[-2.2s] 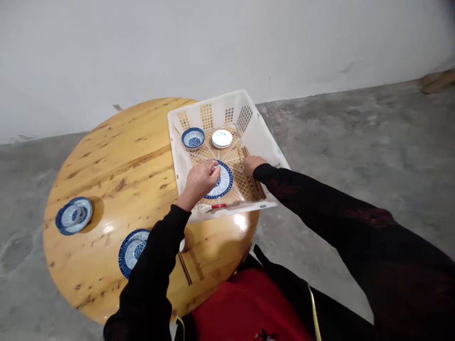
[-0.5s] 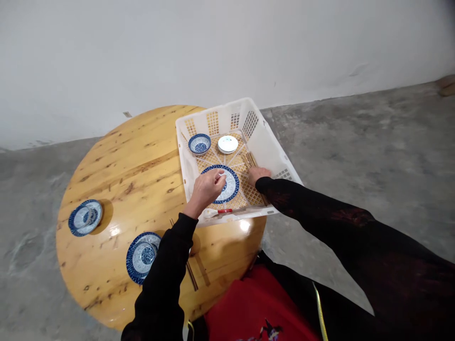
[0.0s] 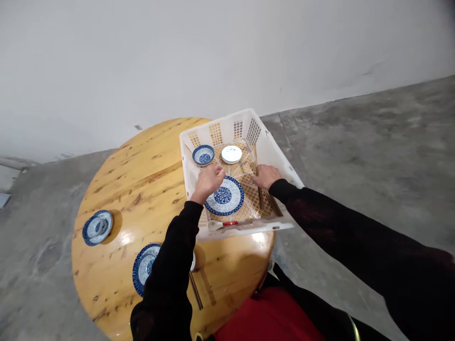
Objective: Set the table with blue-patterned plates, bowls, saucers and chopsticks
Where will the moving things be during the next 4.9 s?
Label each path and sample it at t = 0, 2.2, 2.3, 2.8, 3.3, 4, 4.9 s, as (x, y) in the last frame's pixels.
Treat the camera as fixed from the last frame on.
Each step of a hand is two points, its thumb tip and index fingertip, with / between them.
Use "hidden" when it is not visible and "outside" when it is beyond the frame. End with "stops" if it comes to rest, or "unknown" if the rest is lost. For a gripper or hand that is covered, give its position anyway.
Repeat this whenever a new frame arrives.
small white saucer: (221, 170) (119, 328) outside outside (88, 304) (115, 250) (124, 244)
pair of wooden chopsticks: (259, 185) outside outside outside (79, 337) (87, 304) (112, 259)
left hand: (222, 171)/(225, 178) outside outside outside (80, 311)/(81, 321) (109, 252)/(108, 257) (119, 247)/(115, 251)
right hand: (253, 177)/(257, 175) outside outside outside outside/(87, 329) (76, 299)/(96, 295) (112, 257)/(109, 260)

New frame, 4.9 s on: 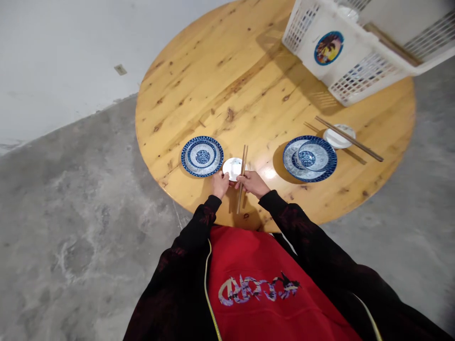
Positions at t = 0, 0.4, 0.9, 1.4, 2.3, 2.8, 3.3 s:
pair of wooden chopsticks: (242, 179) (239, 178) (237, 176) (236, 173) stops
left hand: (228, 174)/(228, 178) (228, 171)/(228, 177) (238, 194)/(239, 203) (235, 192)/(235, 201) stops
right hand: (237, 179)/(238, 182) (233, 177)/(235, 182) (231, 173)/(234, 176) (233, 172)/(234, 175) (234, 169)/(233, 174) (236, 167)/(233, 173) (238, 165)/(233, 172)

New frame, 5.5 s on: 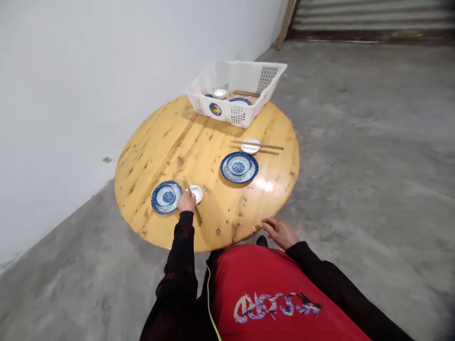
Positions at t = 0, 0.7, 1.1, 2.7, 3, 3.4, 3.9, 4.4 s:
blue-patterned plate: (240, 101) (240, 101) (240, 101) (240, 101) (241, 106) (240, 105) (242, 74) (283, 88)
left hand: (193, 194)/(190, 196) (223, 183)/(223, 185) (263, 172)/(263, 174) (238, 107)/(236, 109) unknown

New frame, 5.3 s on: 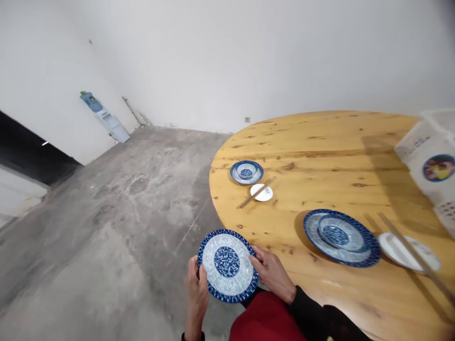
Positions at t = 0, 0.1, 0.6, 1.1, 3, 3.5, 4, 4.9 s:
blue-patterned plate: (227, 264) (212, 248) (179, 196) (185, 169) (260, 129) (267, 126) (273, 124) (276, 122)
left hand: (202, 264)/(204, 264) (190, 249)/(191, 248) (166, 195)/(169, 195) (179, 165)/(183, 166) unknown
right hand: (248, 255)/(248, 262) (231, 240)/(233, 247) (192, 194)/(193, 199) (196, 175)/(196, 180) (251, 140)/(251, 140) (258, 136)/(257, 136) (263, 135)/(262, 134) (266, 132)/(265, 131)

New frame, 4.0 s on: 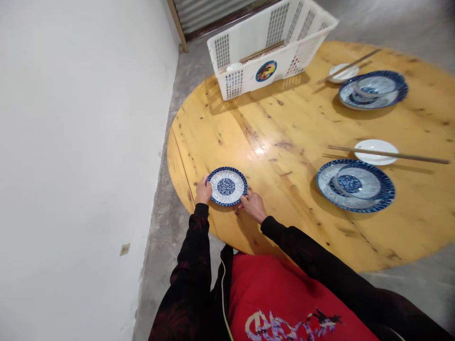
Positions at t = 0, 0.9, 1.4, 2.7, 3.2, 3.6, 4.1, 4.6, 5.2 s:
blue-patterned plate: (227, 187) (226, 182) (228, 182) (235, 182) stops
left hand: (208, 183)/(213, 174) (208, 182)/(210, 185) (209, 183)/(211, 185) unknown
right hand: (242, 198)/(240, 199) (238, 194)/(236, 196) (238, 194)/(236, 197) (395, 262)/(369, 254) outside outside outside outside outside

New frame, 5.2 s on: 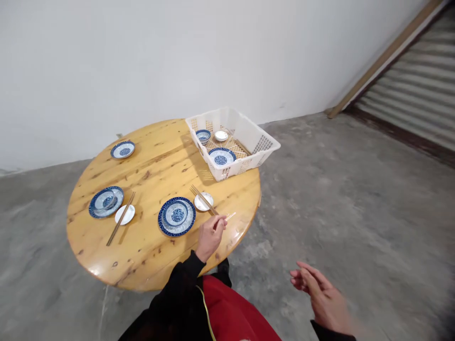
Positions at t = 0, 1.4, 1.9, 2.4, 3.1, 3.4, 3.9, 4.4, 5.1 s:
blue-patterned bowl: (203, 136) (203, 138) (203, 139) (212, 111) (203, 279) outside outside (18, 332) (24, 245)
left hand: (223, 219)/(229, 220) (206, 142)/(204, 144) (205, 141)/(199, 143) (212, 112)/(202, 114) (198, 310)/(198, 293) outside outside outside outside/(17, 246)
right hand: (300, 265)/(297, 264) (214, 130)/(213, 132) (210, 133)/(210, 134) (220, 111)/(220, 111) (207, 276)/(209, 264) outside outside (19, 314)/(29, 316) (25, 240)/(31, 242)

